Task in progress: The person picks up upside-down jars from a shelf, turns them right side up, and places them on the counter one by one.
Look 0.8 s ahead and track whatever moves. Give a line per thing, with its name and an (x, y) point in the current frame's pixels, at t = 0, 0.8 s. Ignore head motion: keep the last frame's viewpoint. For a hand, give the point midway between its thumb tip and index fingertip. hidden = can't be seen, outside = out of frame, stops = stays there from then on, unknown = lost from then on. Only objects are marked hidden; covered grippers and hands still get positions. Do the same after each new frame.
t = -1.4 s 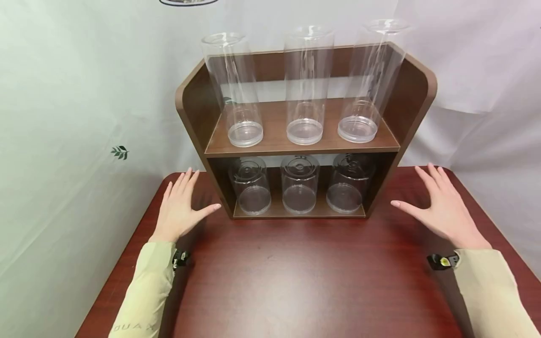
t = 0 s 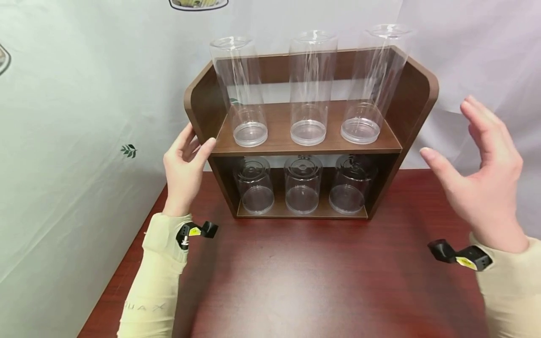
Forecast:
right hand: (445, 123) (402, 35)

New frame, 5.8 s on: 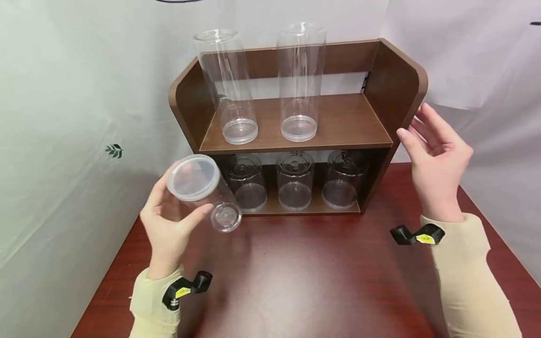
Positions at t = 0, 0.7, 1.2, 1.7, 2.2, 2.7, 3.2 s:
tall clear plastic jar with lid: (210, 197) (171, 188) (189, 174) (194, 172) stops
left hand: (191, 186) (149, 175) (173, 162) (179, 159) (177, 160) (155, 143) unknown

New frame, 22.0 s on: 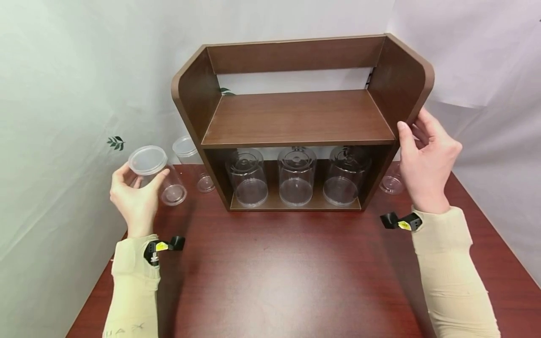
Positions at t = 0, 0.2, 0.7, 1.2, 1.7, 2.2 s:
tall clear plastic jar with lid: (161, 177) (162, 175) (168, 167) stops
left hand: (142, 165) (143, 160) (148, 154) (147, 153) (136, 149) (164, 159)

